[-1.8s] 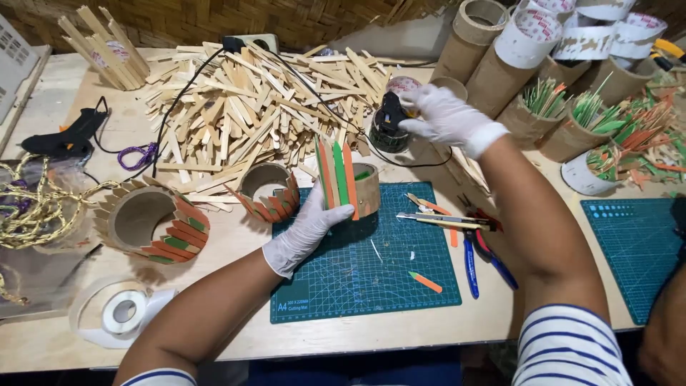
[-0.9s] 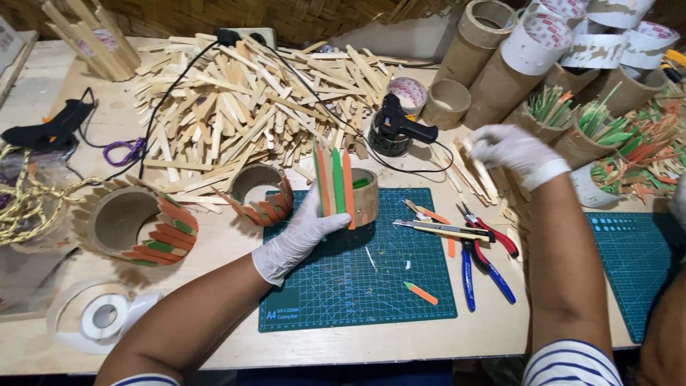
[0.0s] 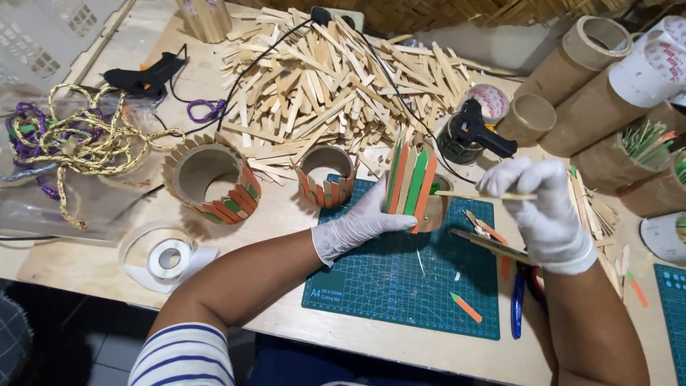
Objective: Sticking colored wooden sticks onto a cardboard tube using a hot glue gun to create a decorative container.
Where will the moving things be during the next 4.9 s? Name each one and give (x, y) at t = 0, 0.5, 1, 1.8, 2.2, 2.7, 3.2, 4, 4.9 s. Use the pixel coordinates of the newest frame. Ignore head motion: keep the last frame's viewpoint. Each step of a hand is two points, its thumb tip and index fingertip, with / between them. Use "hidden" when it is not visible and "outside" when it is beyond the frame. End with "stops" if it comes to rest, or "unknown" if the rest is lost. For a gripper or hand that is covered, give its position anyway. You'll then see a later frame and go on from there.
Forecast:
cardboard tube partly covered with colored sticks: (418, 196) (425, 210) (424, 206) (415, 197) stops
plain wooden stick: (486, 195) (482, 204) (523, 180) (444, 195) (440, 194) stops
left hand: (415, 220)/(412, 173) (420, 235)/(422, 178) (418, 229)/(420, 176) (418, 223)/(414, 172) (420, 222)/(414, 172) (420, 220)/(414, 172) (415, 217)/(416, 171) (421, 219)/(415, 171) (421, 220)/(415, 172)
right hand: (510, 199)/(524, 193) (496, 209)/(487, 202) (545, 179)/(545, 171) (432, 193)/(437, 162) (425, 193)/(431, 158) (424, 187)/(429, 154) (434, 185)/(433, 160) (426, 187)/(433, 158) (423, 183)/(432, 159)

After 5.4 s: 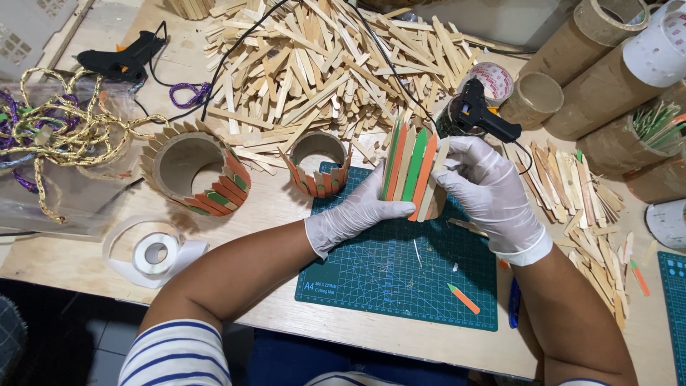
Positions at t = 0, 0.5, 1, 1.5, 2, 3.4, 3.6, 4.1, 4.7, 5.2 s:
right hand: (423, 170)/(432, 142) (422, 170)/(432, 143) (422, 170)/(433, 144) (417, 174)/(430, 145) (408, 225)/(448, 154) (407, 224)/(429, 186) (407, 222)/(429, 184) stops

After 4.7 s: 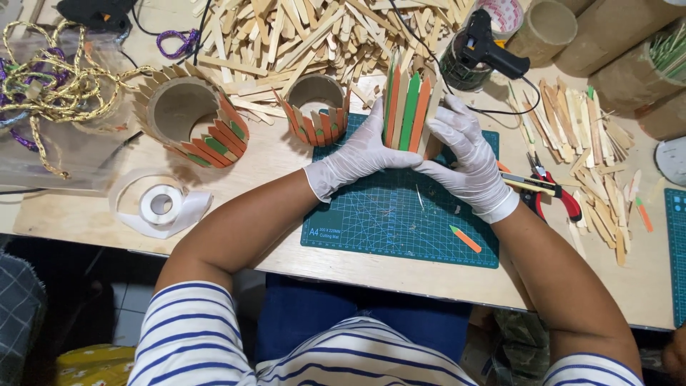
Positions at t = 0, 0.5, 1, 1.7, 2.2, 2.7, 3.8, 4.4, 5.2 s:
black hot glue gun: (490, 51) (490, 51) (490, 51) (508, 34) (493, 140) (484, 155) (476, 156) stops
plain wooden stick: (430, 120) (431, 117) (430, 116) (423, 106) (412, 102) (416, 109) stops
left hand: (421, 162)/(402, 96) (422, 162)/(403, 99) (428, 163)/(404, 93) (422, 153)/(399, 90) (415, 146)/(393, 92) (415, 149)/(395, 94) stops
right hand: (408, 161)/(430, 122) (408, 161)/(428, 119) (413, 173)/(434, 115) (497, 70)/(511, 35) (464, 159)/(462, 144) (458, 170)/(465, 163) (447, 176)/(461, 151) (446, 178)/(459, 153) (447, 177)/(456, 161)

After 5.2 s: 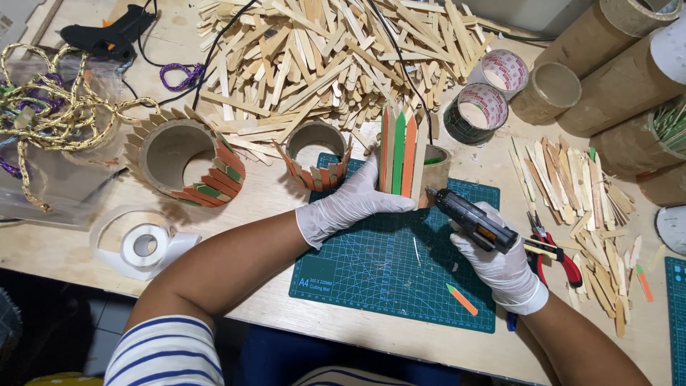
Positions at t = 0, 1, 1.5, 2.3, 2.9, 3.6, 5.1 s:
cardboard tube partly covered with colored sticks: (415, 170) (415, 170) (416, 170) (409, 155) (409, 170) stops
black hot glue gun: (476, 220) (475, 220) (475, 219) (453, 224) (484, 101) (492, 105) (492, 105)
plain wooden stick: (419, 162) (420, 162) (420, 161) (417, 147) (409, 162) stops
right hand: (445, 234)/(456, 219) (444, 232)/(454, 217) (443, 231)/(454, 219) (454, 228)/(457, 218) (474, 127)/(502, 85) outside outside

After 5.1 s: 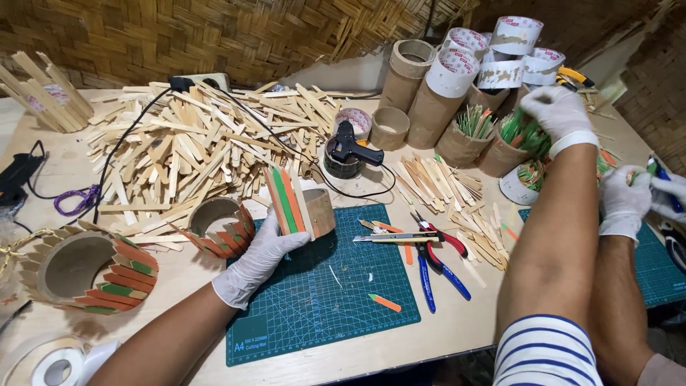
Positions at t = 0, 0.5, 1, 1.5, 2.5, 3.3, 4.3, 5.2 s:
cardboard tube partly covered with colored sticks: (301, 209) (308, 215) (313, 213) stops
plain wooden stick: (302, 204) (309, 205) (316, 206) stops
green wooden stick: (522, 120) (474, 97) (344, 215) (341, 191) (324, 206) stops
left hand: (309, 233)/(297, 193) (314, 239)/(306, 198) (323, 244)/(305, 201) (325, 239)/(307, 198) (325, 244)/(310, 199) stops
right hand: (525, 107)/(520, 106) (514, 55)/(515, 63) (343, 180)/(334, 173) (339, 185)/(342, 139) (319, 205)/(320, 160) (315, 208)/(316, 164) stops

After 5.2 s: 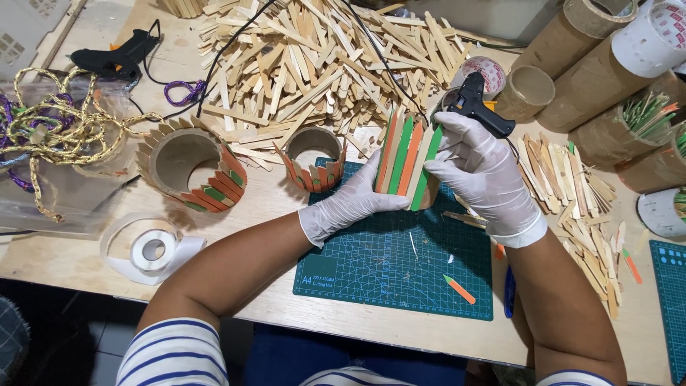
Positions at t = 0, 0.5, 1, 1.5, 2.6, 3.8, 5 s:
cardboard tube partly covered with colored sticks: (408, 172) (407, 170) (404, 169) (407, 167) (401, 160) stops
black hot glue gun: (477, 104) (477, 104) (477, 104) (483, 88) (468, 183) (463, 184) (460, 183)
plain wooden stick: (419, 165) (413, 162) (402, 159) (403, 158) (391, 147) stops
green wooden stick: (427, 168) (422, 164) (411, 163) (412, 162) (400, 152) stops
left hand: (410, 204)/(403, 148) (410, 201)/(399, 148) (406, 193)/(394, 144) (413, 191)/(401, 145) (403, 179)/(390, 147) stops
right hand: (418, 164)/(433, 115) (417, 184)/(422, 128) (486, 124)/(485, 96) (485, 114)/(491, 78) (456, 213)/(466, 181) (448, 205)/(454, 189) (448, 203)/(455, 188)

